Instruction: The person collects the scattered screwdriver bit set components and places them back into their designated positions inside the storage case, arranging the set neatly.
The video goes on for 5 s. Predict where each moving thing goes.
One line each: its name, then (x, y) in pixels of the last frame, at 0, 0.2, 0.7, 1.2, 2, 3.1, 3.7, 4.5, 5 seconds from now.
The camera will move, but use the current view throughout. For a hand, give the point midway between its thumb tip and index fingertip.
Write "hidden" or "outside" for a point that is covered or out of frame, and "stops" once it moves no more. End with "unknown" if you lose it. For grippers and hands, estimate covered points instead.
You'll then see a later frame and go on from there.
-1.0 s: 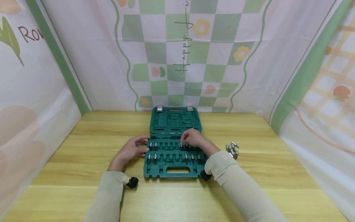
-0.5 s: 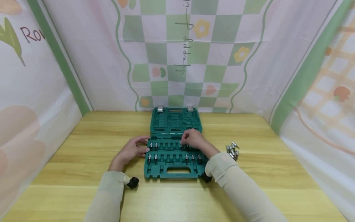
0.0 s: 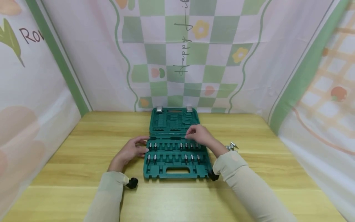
silver socket screwdriver bit: (227, 149) (227, 149) (227, 149) (227, 149) hidden (225, 147) (222, 145) (217, 144) (212, 145)
right hand: (193, 136) (199, 134) (211, 134) (219, 137) (230, 145) (232, 148) (229, 145) (224, 143) (219, 144)

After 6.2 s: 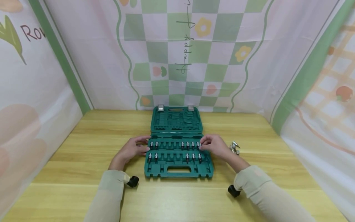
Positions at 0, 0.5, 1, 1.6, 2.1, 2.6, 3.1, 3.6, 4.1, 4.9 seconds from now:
silver socket screwdriver bit: (200, 146) (195, 148) (193, 149) (189, 151) (185, 152) (183, 154) (181, 156) stops
right hand: (207, 146) (203, 147) (200, 148) (196, 150) (192, 151) (190, 152) (188, 154) (188, 155) (188, 153) (196, 145)

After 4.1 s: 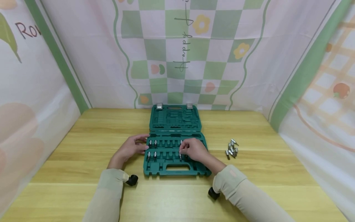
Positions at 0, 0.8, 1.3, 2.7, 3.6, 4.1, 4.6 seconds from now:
right hand: (187, 151) (195, 144) (202, 140) (224, 134) (237, 137) (240, 140) (240, 141)

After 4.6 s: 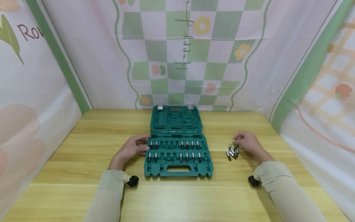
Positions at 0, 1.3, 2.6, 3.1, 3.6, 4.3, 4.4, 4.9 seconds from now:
silver socket screwdriver bit: (234, 142) (231, 137) (215, 142) (208, 144) (202, 145) (192, 146) (189, 147) (184, 149)
right hand: (241, 142) (239, 134) (222, 140) (215, 142) (209, 143) (198, 144) (197, 145) (191, 148)

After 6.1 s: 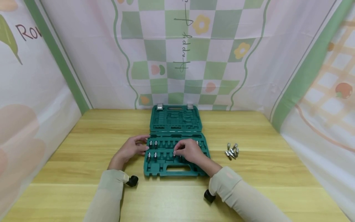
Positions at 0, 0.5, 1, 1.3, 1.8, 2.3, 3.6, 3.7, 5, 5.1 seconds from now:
right hand: (181, 152) (180, 152) (181, 153) (181, 153) (181, 153) (181, 154) (181, 154) (181, 154) (199, 141) (201, 140)

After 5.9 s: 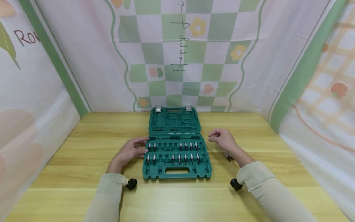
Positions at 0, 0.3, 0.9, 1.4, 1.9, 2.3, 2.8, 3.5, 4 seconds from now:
silver socket screwdriver bit: (228, 148) (228, 148) (228, 148) (228, 148) (228, 148) (226, 147) (226, 145) (222, 140) (217, 139)
right hand: (216, 138) (220, 139) (225, 140) (231, 141) (233, 144) (232, 145) (233, 146) (230, 139) (225, 138)

